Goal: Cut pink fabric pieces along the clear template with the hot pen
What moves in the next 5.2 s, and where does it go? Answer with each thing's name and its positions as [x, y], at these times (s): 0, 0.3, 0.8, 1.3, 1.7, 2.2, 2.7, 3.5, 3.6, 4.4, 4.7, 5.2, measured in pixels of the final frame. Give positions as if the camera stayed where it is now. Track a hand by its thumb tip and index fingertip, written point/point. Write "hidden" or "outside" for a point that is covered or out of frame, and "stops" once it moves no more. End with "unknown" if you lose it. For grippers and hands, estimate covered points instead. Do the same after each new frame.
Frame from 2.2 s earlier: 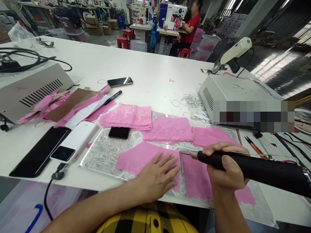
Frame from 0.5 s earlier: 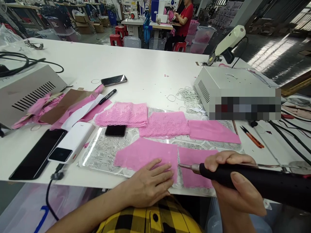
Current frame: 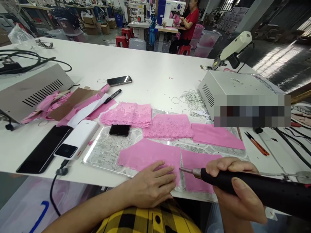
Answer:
black hot pen with metal tip: [255, 186] [239, 172] [218, 151] [212, 147] [198, 143] [191, 141] [177, 133] [172, 134] [173, 133] [166, 136] stops
left hand: [174, 197]/[178, 185] [164, 188]/[168, 176] [134, 165]/[139, 156] [133, 165]/[139, 156] [129, 166]/[134, 157] [125, 168]/[131, 158] [120, 172]/[125, 163] [120, 173]/[125, 163] [119, 173]/[124, 163] [116, 176]/[121, 165] stops
right hand: [234, 178]/[232, 171] [231, 167]/[230, 158] [200, 145]/[201, 138] [197, 144]/[197, 139] [184, 139]/[184, 133] [178, 137]/[179, 134] [162, 130]/[163, 125] [159, 131]/[161, 128] [159, 131]/[161, 129] [153, 133]/[154, 130] stops

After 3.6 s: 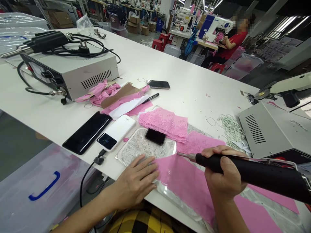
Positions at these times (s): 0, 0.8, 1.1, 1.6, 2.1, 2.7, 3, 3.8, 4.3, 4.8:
black hot pen with metal tip: [248, 171] [239, 170] [237, 170] [238, 171] [238, 172] [227, 172] [222, 171] [210, 175] [227, 183] outside
left hand: [155, 183]/[162, 173] [151, 184]/[158, 174] [151, 184]/[158, 174] [152, 184]/[158, 174] [151, 185]/[156, 175] [149, 187]/[155, 175] [149, 188]/[154, 176] [148, 193]/[154, 182] [144, 189]/[155, 180] [182, 202]/[196, 204]
right hand: [221, 158]/[224, 156] [215, 159]/[216, 155] [215, 160]/[217, 156] [215, 160]/[217, 157] [217, 161]/[218, 157] [209, 164]/[209, 158] [207, 163]/[207, 159] [192, 165]/[192, 161] [190, 167]/[191, 165] outside

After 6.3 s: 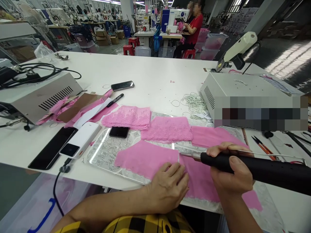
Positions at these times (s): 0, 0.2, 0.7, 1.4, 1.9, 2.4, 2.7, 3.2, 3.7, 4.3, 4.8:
black hot pen with metal tip: [255, 168] [254, 167] [256, 171] [257, 173] [255, 172] [262, 182] [263, 185] [286, 185] [280, 179] [289, 181] outside
left hand: [190, 186]/[188, 176] [189, 187]/[187, 176] [182, 204]/[182, 192] [190, 211]/[188, 192] [189, 210]/[189, 192] [189, 210]/[189, 193] [189, 211]/[189, 193] [186, 185]/[187, 171] [186, 180]/[186, 164] [184, 177]/[185, 164] [183, 176]/[187, 165]
right hand: [229, 159]/[230, 152] [226, 158]/[228, 152] [233, 164]/[232, 156] [238, 167]/[236, 159] [236, 166]/[233, 159] [247, 175]/[240, 167] [242, 177]/[237, 170] [267, 177]/[266, 169] [257, 171]/[258, 164] [256, 167]/[258, 160] [285, 179]/[289, 174]

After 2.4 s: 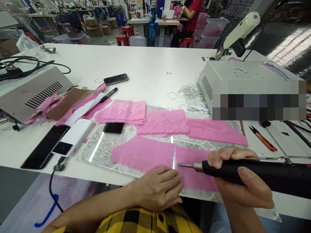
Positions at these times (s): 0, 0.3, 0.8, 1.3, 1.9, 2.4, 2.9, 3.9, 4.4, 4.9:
black hot pen with metal tip: [257, 173] [257, 176] [281, 174] [275, 169] [284, 170] outside outside outside outside outside
left hand: [184, 201]/[184, 185] [184, 202]/[184, 185] [181, 178]/[182, 164] [181, 172]/[182, 157] [180, 170]/[181, 157] [179, 169]/[182, 158] [177, 168]/[182, 157] [175, 166]/[182, 156] [173, 165]/[182, 155] [172, 165]/[181, 155]
right hand: [241, 167]/[235, 159] [236, 169]/[232, 161] [262, 167]/[261, 159] [252, 161]/[253, 154] [251, 157]/[254, 151] [279, 168]/[284, 163] [279, 165]/[282, 160] [300, 168]/[304, 165] outside outside

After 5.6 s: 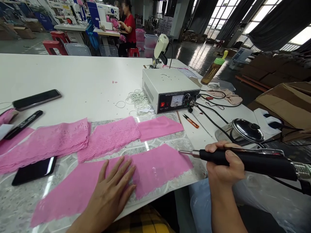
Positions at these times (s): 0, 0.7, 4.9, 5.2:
black hot pen with metal tip: [247, 162] [268, 171] hidden hidden
pink fabric piece: [82, 188] [82, 188] [86, 185] [47, 120]
left hand: [133, 182]/[137, 166] [131, 182]/[137, 167] [29, 182]/[37, 184] outside/[1, 132]
right hand: [227, 154]/[226, 150] [244, 162]/[244, 157] [115, 162]/[126, 162] [68, 110]/[80, 111]

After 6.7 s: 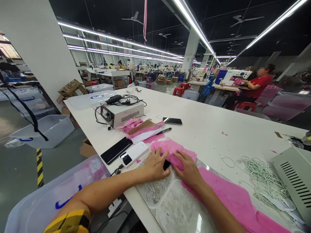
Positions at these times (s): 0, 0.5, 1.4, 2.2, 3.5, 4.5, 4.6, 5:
small black smartphone: [166, 164] [149, 151] [161, 152] [192, 136] [226, 160] stops
left hand: [168, 170]/[168, 152] [143, 158]/[152, 143] [157, 165]/[162, 152] [186, 140]/[184, 134] [206, 187]/[205, 182] [201, 183]/[198, 186] [207, 190]/[204, 185] [206, 186]/[211, 186]
right hand: [174, 164]/[172, 154] [173, 165]/[171, 157] [197, 175]/[191, 164] outside/[263, 224] [260, 222]/[256, 223] [245, 215]/[240, 216] [246, 211]/[241, 214] outside

